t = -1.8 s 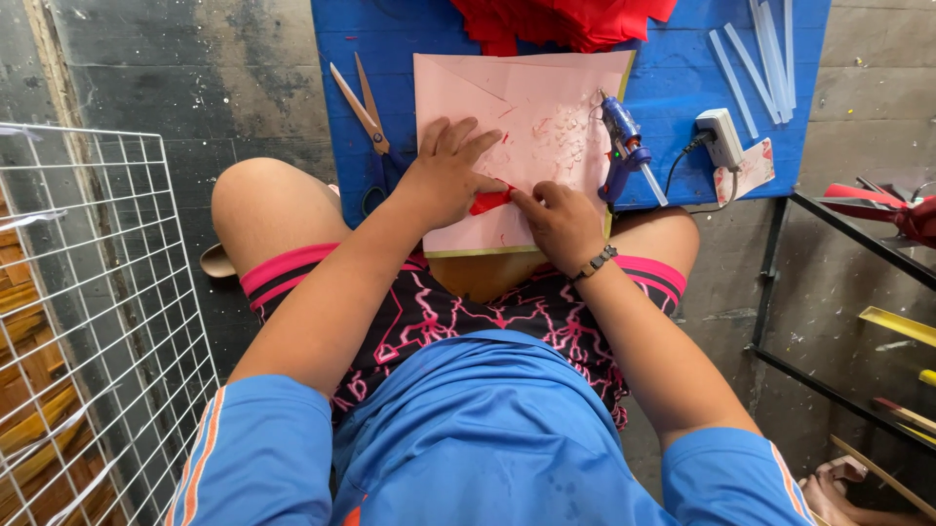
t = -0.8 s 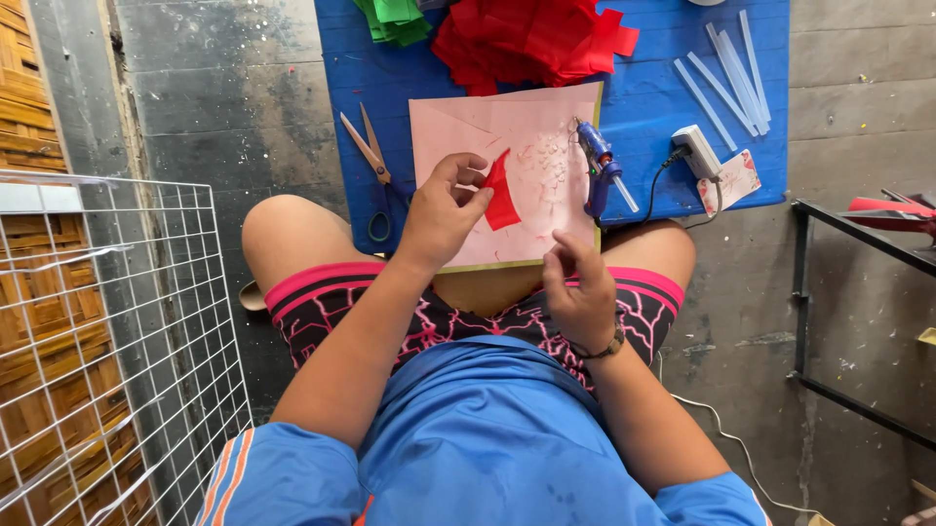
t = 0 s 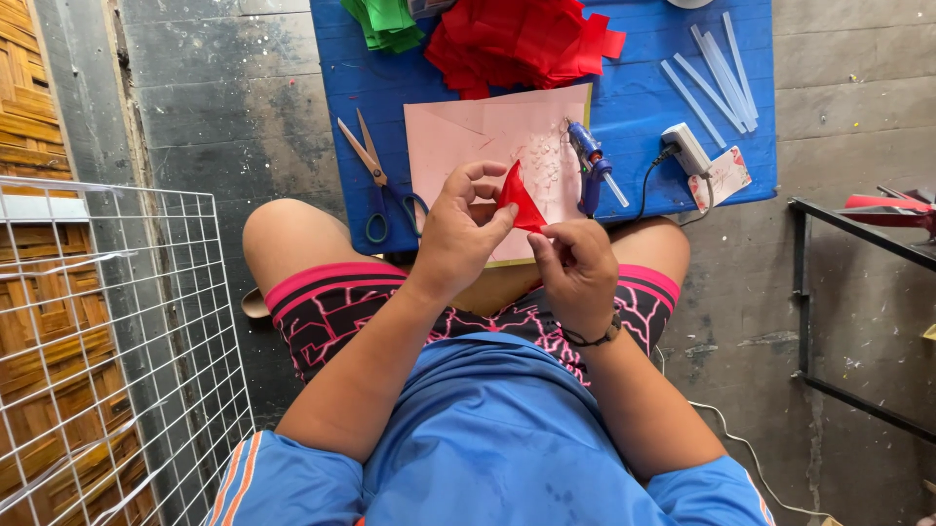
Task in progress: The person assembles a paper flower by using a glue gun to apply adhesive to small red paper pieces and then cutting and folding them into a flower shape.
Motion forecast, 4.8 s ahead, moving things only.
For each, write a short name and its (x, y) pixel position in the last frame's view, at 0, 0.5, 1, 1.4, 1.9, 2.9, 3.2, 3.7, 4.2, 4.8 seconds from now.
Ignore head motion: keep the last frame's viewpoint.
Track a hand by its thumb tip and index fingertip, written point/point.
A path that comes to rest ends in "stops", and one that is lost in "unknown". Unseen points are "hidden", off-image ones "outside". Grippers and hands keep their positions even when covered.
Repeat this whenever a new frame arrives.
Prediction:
small red paper piece: (519, 202) (528, 200) (532, 198) (535, 192) (545, 195) (541, 192) (551, 188) (565, 188) (568, 194) (550, 183)
left hand: (515, 212)/(505, 168) (526, 211)/(518, 168) (532, 211)/(525, 167) (544, 227)/(520, 158) (550, 222)/(532, 165) (543, 214)/(533, 162) (551, 217)/(540, 164) (555, 215)/(548, 161) (557, 215)/(554, 161) (540, 200)/(535, 155)
right hand: (534, 233)/(545, 227) (543, 219)/(562, 210) (546, 218)/(550, 223) (548, 217)/(555, 230) (553, 217)/(557, 226) (553, 238)/(562, 217) (555, 226)/(564, 217) (561, 215)/(574, 215) (564, 212)/(575, 215) (552, 255)/(567, 178)

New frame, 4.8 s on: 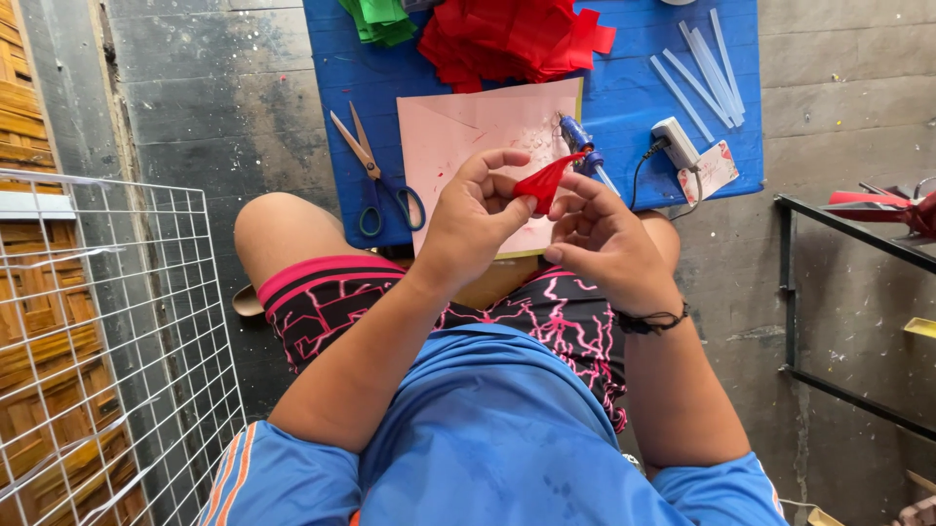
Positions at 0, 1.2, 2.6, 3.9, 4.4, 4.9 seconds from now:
small red paper piece: (544, 184) (540, 205) (552, 200) (551, 202) (527, 214) (348, 169)
left hand: (533, 201)/(528, 156) (548, 223)/(552, 218) (553, 219)/(555, 219) (548, 221)/(547, 221) (491, 192)/(503, 212) (360, 166)/(359, 162)
right hand: (546, 255)/(560, 179) (566, 212)/(560, 211) (566, 209)/(566, 213) (562, 218)/(560, 224) (553, 209)/(553, 215) (432, 178)/(423, 151)

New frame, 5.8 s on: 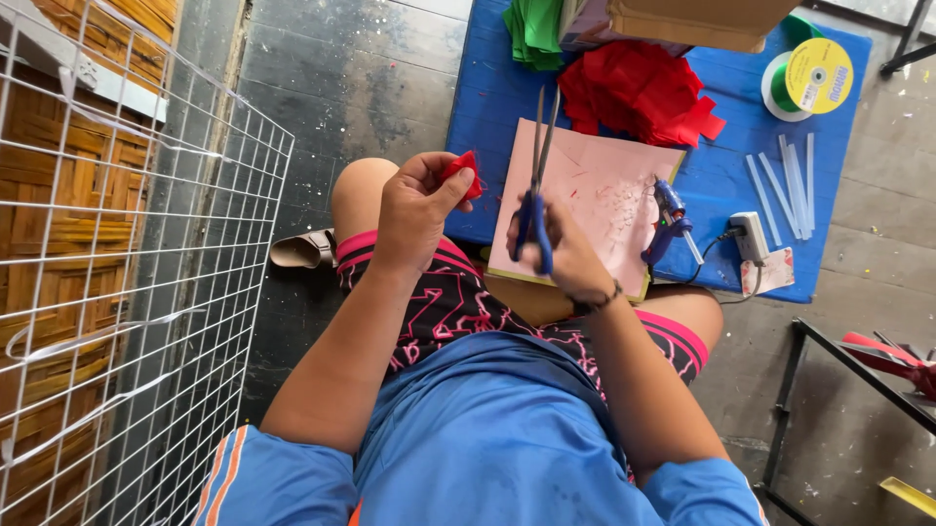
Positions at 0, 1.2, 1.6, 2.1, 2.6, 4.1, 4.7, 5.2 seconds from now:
small red paper piece: (465, 175) (525, 206) (529, 212) (531, 210) (525, 199) (520, 191) (520, 209) (524, 215)
blue-handled scissors: (535, 193) (553, 235) (549, 247) (550, 239) (539, 245) (558, 229) (541, 241) (548, 241)
left hand: (473, 171)/(464, 164) (534, 200)/(524, 192) (539, 206)/(528, 196) (538, 203)/(529, 196) (531, 196)/(519, 186) (529, 188)/(517, 178) (529, 200)/(524, 197) (535, 206)/(528, 203)
right hand: (513, 258)/(518, 198) (532, 289)/(540, 240) (529, 309)/(531, 243) (523, 298)/(530, 236) (521, 311)/(528, 244) (529, 298)/(539, 230) (526, 301)/(522, 243) (534, 302)/(533, 248)

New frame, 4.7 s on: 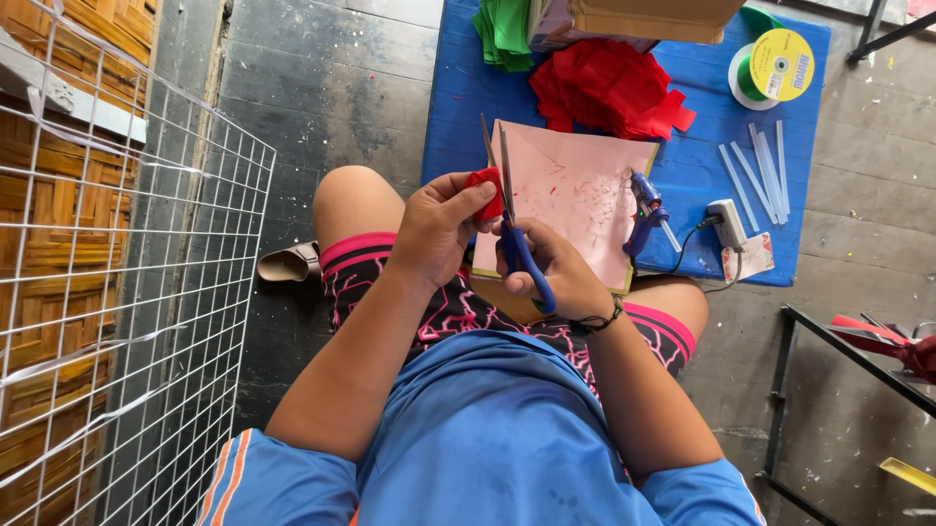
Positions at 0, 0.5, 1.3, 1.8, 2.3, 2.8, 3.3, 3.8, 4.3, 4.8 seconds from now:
small red paper piece: (487, 193) (491, 198) (488, 188) (490, 186) (487, 184) (455, 176) (448, 181) (481, 197) (504, 205) (508, 222)
blue-handled scissors: (509, 222) (515, 222) (515, 227) (508, 228) (508, 220) (505, 219) (469, 185) stops
left hand: (494, 183)/(491, 181) (500, 188)/(495, 186) (494, 183)/(486, 175) (496, 183)/(485, 175) (494, 180)/(482, 173) (461, 170)/(448, 165) (440, 177)/(438, 161) (467, 184)/(473, 177) (501, 190)/(501, 186) (511, 205)/(509, 205)
right hand: (498, 283)/(493, 228) (507, 284)/(504, 232) (509, 292)/(496, 234) (490, 292)/(495, 232) (490, 282)/(499, 242) (487, 268)/(495, 239) (470, 223)/(486, 210) (480, 241)/(503, 205) (588, 286)/(601, 302) (625, 213)/(640, 220)

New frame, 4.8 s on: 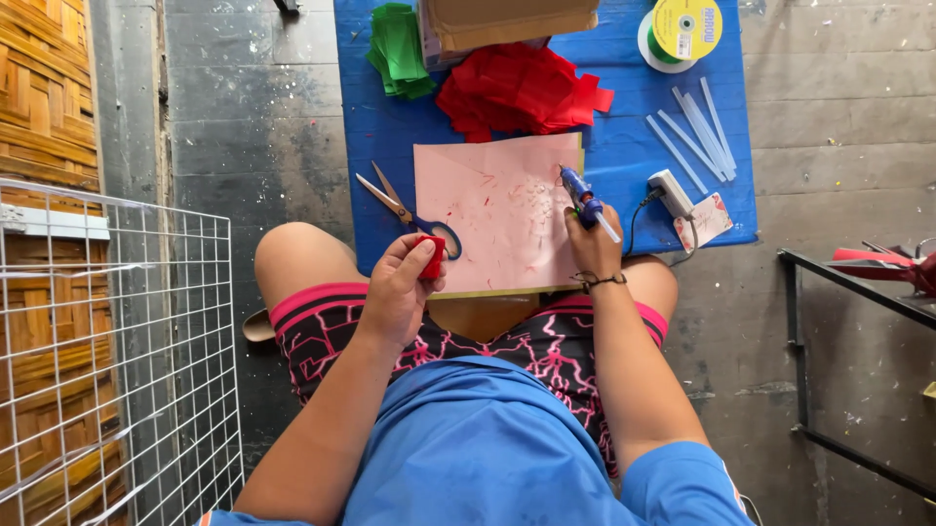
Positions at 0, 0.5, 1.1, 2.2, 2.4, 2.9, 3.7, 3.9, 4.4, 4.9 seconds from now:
small red paper piece: (433, 257) (483, 233) (515, 227) (518, 229) (518, 229) (519, 228) (519, 228) (515, 227) (522, 229) (524, 230)
blue hot glue gun: (584, 199) (623, 230) (599, 260) (602, 259) (603, 260) (603, 259) (598, 260) (598, 269) (623, 252) (613, 259)
left hand: (430, 242)/(432, 240) (486, 219)/(488, 216) (515, 213)/(518, 210) (517, 214)/(520, 211) (518, 214)/(520, 211) (518, 213)/(520, 210) (519, 213)/(520, 210) (516, 210)/(519, 207) (521, 213)/(528, 214) (523, 213)/(530, 213)
right hand: (568, 212)/(585, 215) (603, 249)/(595, 243) (572, 279)/(572, 274) (575, 274)/(579, 278) (574, 274)/(579, 280) (575, 273)/(585, 286) (565, 276)/(581, 286) (578, 285)/(597, 283) (595, 264)/(602, 269) (578, 273)/(586, 275)

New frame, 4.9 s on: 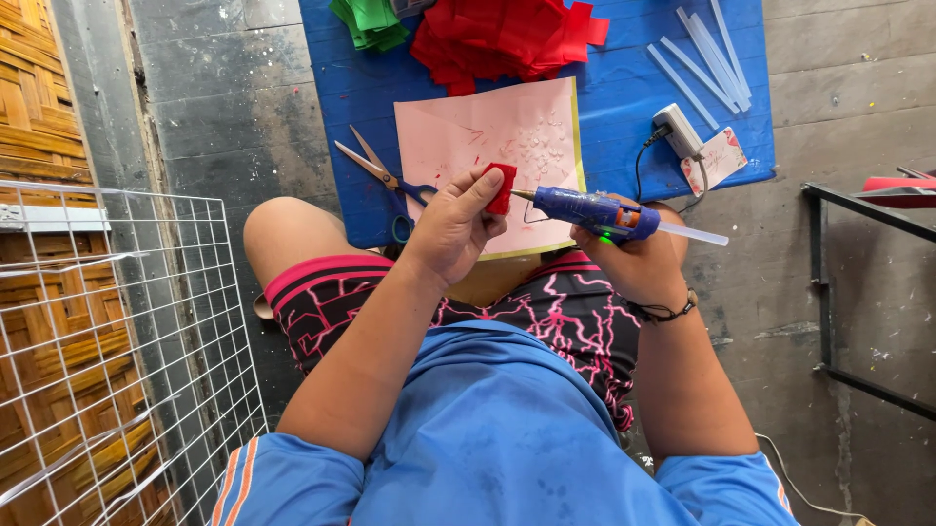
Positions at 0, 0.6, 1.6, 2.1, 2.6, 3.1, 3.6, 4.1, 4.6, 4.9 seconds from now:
small red paper piece: (500, 188) (497, 185) (505, 190) (507, 193) (508, 196) (472, 182) (449, 189) (474, 192) (500, 197) (487, 195)
blue hot glue gun: (594, 213) (581, 222) (613, 206) (612, 209) (609, 211) (621, 148) (568, 140) stops
left hand: (496, 170)/(505, 169) (497, 169)/(502, 165) (503, 172)/(512, 180) (507, 176)/(512, 174) (513, 181)/(512, 175) (472, 171)/(477, 163) (445, 175)/(450, 168) (462, 175)/(466, 167) (488, 197)/(494, 177) (471, 189)/(475, 170)
right hand: (565, 230)/(575, 232) (574, 246)/(583, 224) (591, 225)/(600, 228) (591, 228)/(598, 229) (592, 232)/(602, 221) (597, 168)/(606, 174) (546, 157)/(572, 159) (514, 240)/(518, 229) (502, 209)/(505, 214) (497, 302)/(537, 163)

